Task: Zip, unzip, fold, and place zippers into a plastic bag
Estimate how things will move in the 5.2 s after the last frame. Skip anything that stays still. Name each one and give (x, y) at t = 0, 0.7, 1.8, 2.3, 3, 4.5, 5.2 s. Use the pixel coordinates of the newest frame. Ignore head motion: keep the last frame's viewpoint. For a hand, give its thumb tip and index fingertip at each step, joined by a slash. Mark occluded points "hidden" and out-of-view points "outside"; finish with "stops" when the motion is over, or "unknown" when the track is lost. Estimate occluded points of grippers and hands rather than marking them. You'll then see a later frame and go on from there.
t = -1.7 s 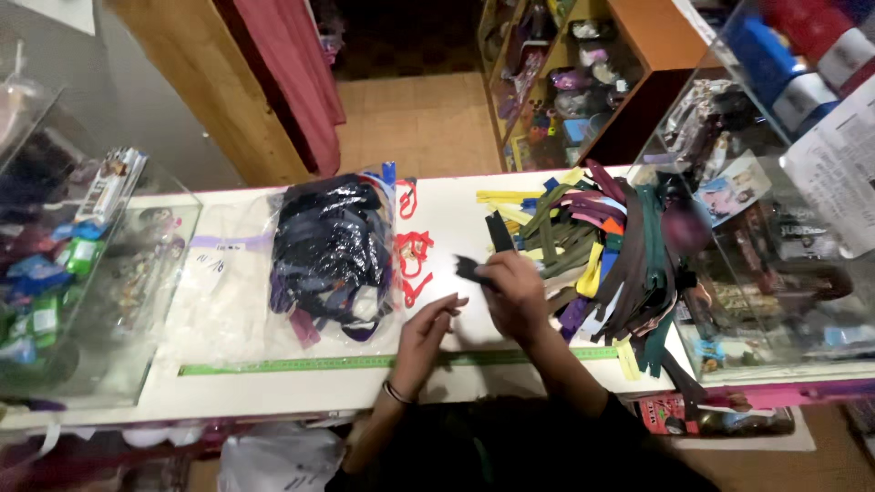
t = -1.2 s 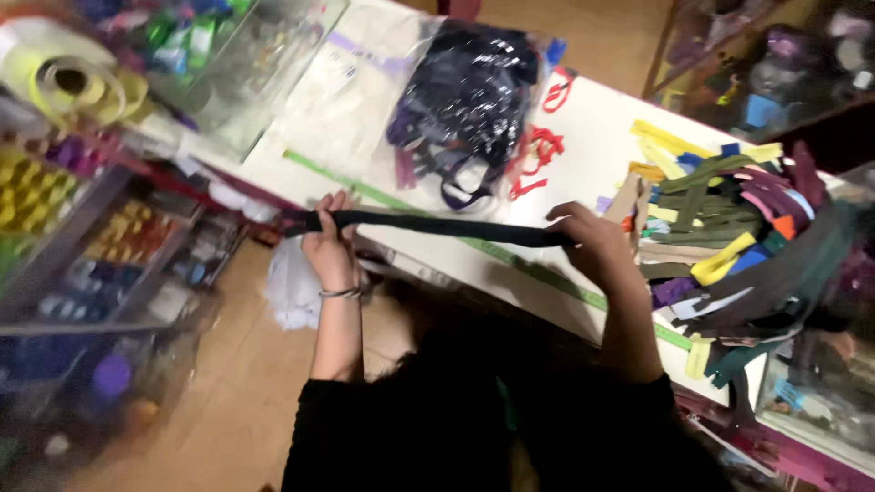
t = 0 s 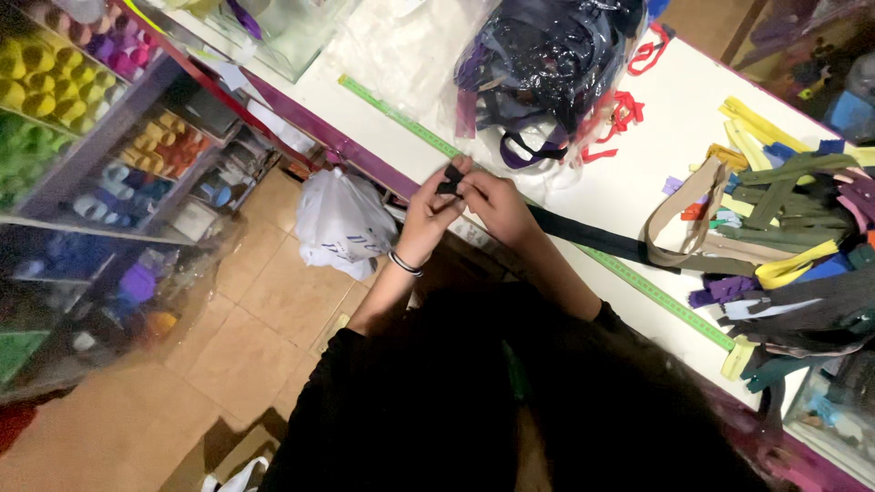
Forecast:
black zipper: (563, 227) (426, 157) (438, 141) (460, 162) (464, 170) (471, 149) (526, 146)
left hand: (468, 202)/(464, 164) (327, 104)/(345, 103) (506, 177)/(509, 169) (438, 145)/(437, 145) (372, 125)/(377, 120) (409, 144)/(409, 135) (492, 203)/(497, 192)
right hand: (460, 192)/(460, 197) (512, 198)/(517, 203) (512, 200)/(514, 180) (542, 227)/(547, 219) (552, 238)/(553, 229) (535, 227)/(540, 208) (498, 186)/(500, 186)

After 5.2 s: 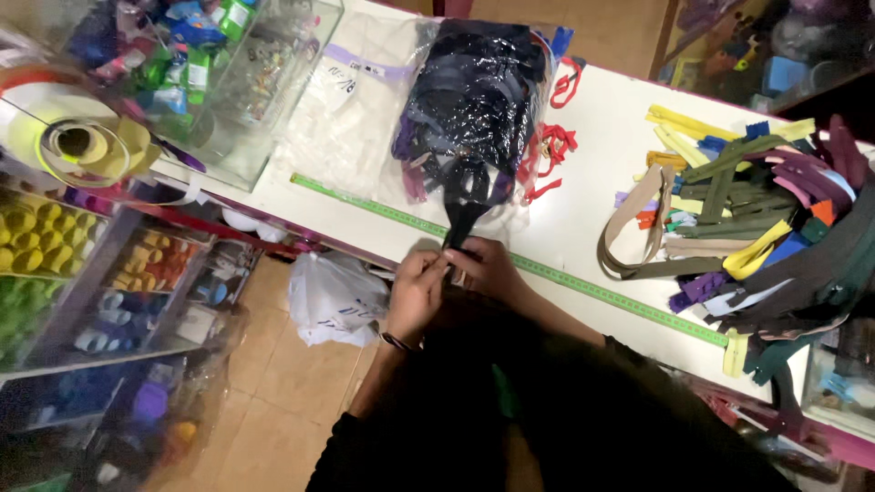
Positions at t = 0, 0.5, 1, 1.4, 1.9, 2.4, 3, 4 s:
black zipper: (465, 205) (466, 140) hidden hidden hidden hidden hidden hidden
beige zipper: (615, 225) (615, 225) (615, 225) (615, 225) (617, 225) (560, 234) (494, 240) (500, 247)
clear plastic bag of dark zippers: (472, 116) (468, 114) (472, 120) (490, 122) (466, 153) stops
left hand: (446, 266)/(449, 255) (456, 250)/(443, 213) (458, 267)/(453, 239) (511, 263)/(515, 258) (587, 276)/(589, 272) (547, 209)/(558, 228) (414, 245)/(410, 222) (365, 244)/(383, 240)
right hand: (451, 247)/(454, 245) (440, 154)/(451, 153) (421, 157)/(415, 119) (544, 257)/(534, 248) (653, 236)/(651, 242) (577, 255)/(579, 263) (553, 256)/(551, 245) (424, 267)/(430, 265)

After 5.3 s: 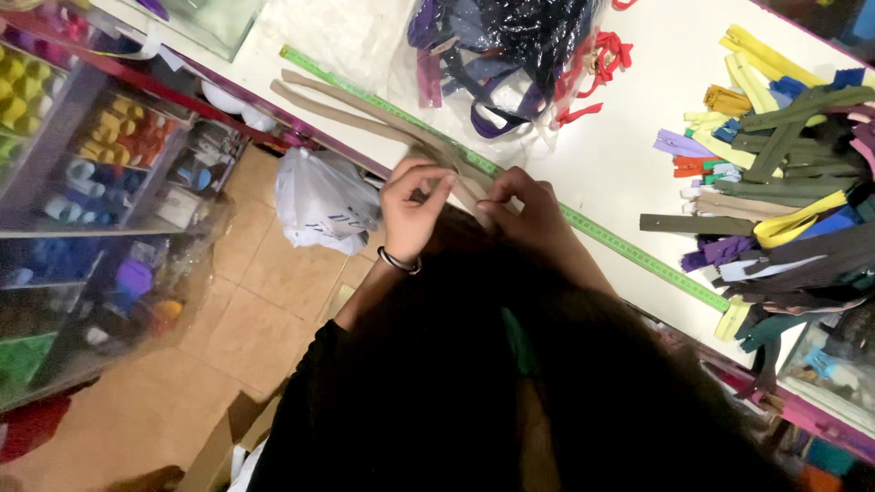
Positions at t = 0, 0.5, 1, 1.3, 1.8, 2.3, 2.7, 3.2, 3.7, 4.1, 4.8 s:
beige zipper: (403, 133) (399, 149) (403, 146) (403, 136) (405, 135) (452, 123) (445, 142) (484, 95) outside outside outside
clear plastic bag of dark zippers: (503, 48) (503, 48) (503, 48) (503, 48) (503, 48) (503, 48) (503, 48) (503, 48) outside outside outside
left hand: (455, 179)/(452, 173) (276, 88)/(279, 90) (270, 88)/(282, 76) (277, 72)/(287, 66) (272, 69)/(286, 65) (408, 169)/(397, 172) (469, 199)/(468, 196) (479, 166)/(484, 154) (487, 64)/(477, 51) outside outside
right hand: (484, 206)/(493, 195) (525, 210)/(523, 209) (510, 215)/(510, 213) (506, 221)/(506, 216) (517, 215)/(513, 207) (495, 206)/(501, 189) (467, 197)/(476, 191) (470, 164)/(478, 158) (534, 147)/(538, 144) (540, 125)/(537, 126) (544, 139)/(537, 141)

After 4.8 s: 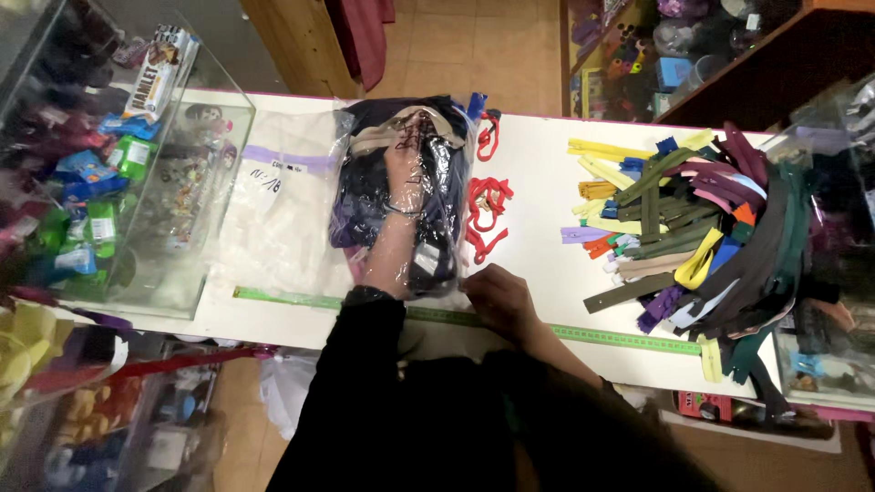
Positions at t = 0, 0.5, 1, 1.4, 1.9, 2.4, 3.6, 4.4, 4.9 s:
beige zipper: (407, 128) (399, 159) stops
clear plastic bag of dark zippers: (403, 191) (400, 198) (401, 218) (403, 212) (403, 208) (401, 220) (398, 202) (401, 190) (399, 203)
left hand: (422, 132)/(413, 113) (400, 242)/(403, 218) (348, 288)/(307, 283) (343, 297)/(336, 310) (348, 306)/(344, 316) (348, 303)/(345, 314) (365, 304)/(351, 322) (342, 310)/(342, 303) (347, 314)/(328, 301)
right hand: (467, 286)/(462, 291) (487, 292)/(469, 288) (441, 347)/(437, 345) (396, 288)/(411, 272) (392, 234)/(395, 225) (378, 267)/(391, 257) (390, 285)/(394, 259) (369, 238)/(388, 239) (419, 348)/(404, 318)

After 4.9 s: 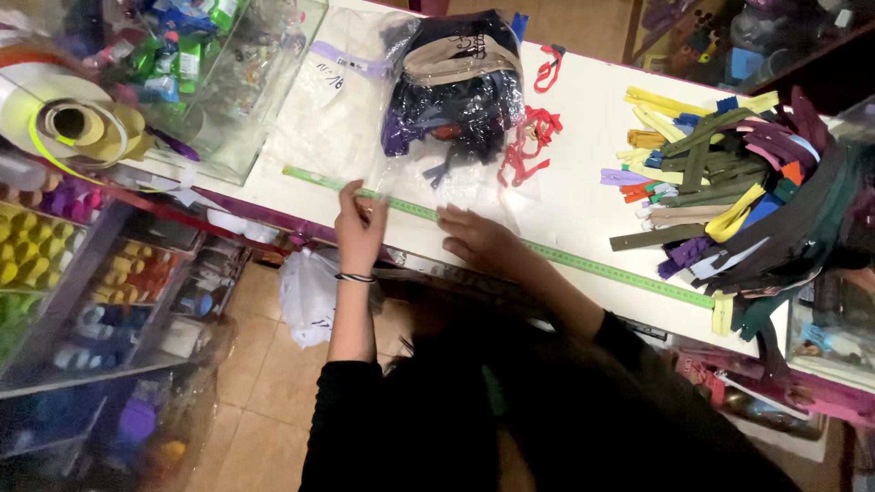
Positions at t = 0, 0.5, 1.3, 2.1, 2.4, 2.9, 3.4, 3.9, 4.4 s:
clear plastic bag of dark zippers: (454, 102) (451, 96) (451, 96) (451, 96) (451, 96) (451, 96) (451, 96) (456, 92) (472, 99)
tangled bunch of red ribbon: (533, 137) (533, 137) (519, 142) (593, 65) (551, 49) (551, 79) (569, 111) (546, 119) (563, 131)
small red ribbon loop: (548, 68) (548, 68) (548, 68) (548, 68) (538, 47) (539, 80) (549, 110) (527, 131) (551, 132)
left hand: (384, 203)/(369, 188) (420, 201)/(425, 187) (387, 195)/(368, 174) (393, 191)/(377, 169) (397, 193)/(380, 172) (402, 196)/(386, 175) (406, 196)/(394, 173) (440, 207)/(432, 183) (500, 228)/(506, 204)
right hand: (446, 245)/(436, 218) (556, 203)/(568, 181) (512, 148)/(510, 132) (597, 49)/(592, 40) (563, 56)/(554, 47) (554, 94)/(549, 80) (572, 119)/(563, 108) (533, 149)/(538, 136) (552, 152)/(558, 135)

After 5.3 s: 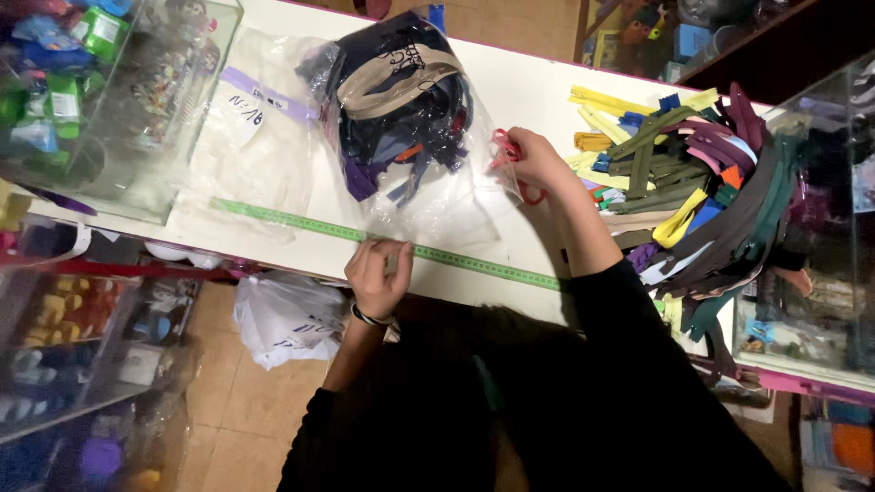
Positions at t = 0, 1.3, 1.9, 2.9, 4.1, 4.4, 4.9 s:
clear plastic bag of dark zippers: (399, 119) (401, 122) (399, 111) (481, 129) (473, 132) (438, 119) (280, 81)
empty clear bag with purple stripe: (253, 137) (253, 137) (253, 137) (253, 137) (257, 136) (238, 150) (262, 89)
tangled bunch of red ribbon: (511, 153) (536, 173) (543, 178) stops
left hand: (407, 242)/(403, 247) (413, 242)/(379, 222) (354, 170)/(333, 155) (419, 153)/(401, 120) (284, 191)/(278, 198) (196, 163)/(193, 168) (241, 71)/(246, 77)
right hand: (496, 171)/(507, 153) (541, 159)/(541, 123) (476, 179)/(481, 191) (518, 236)/(524, 248) (499, 161)/(530, 110) (478, 169)/(477, 109) (371, 155)/(347, 100)

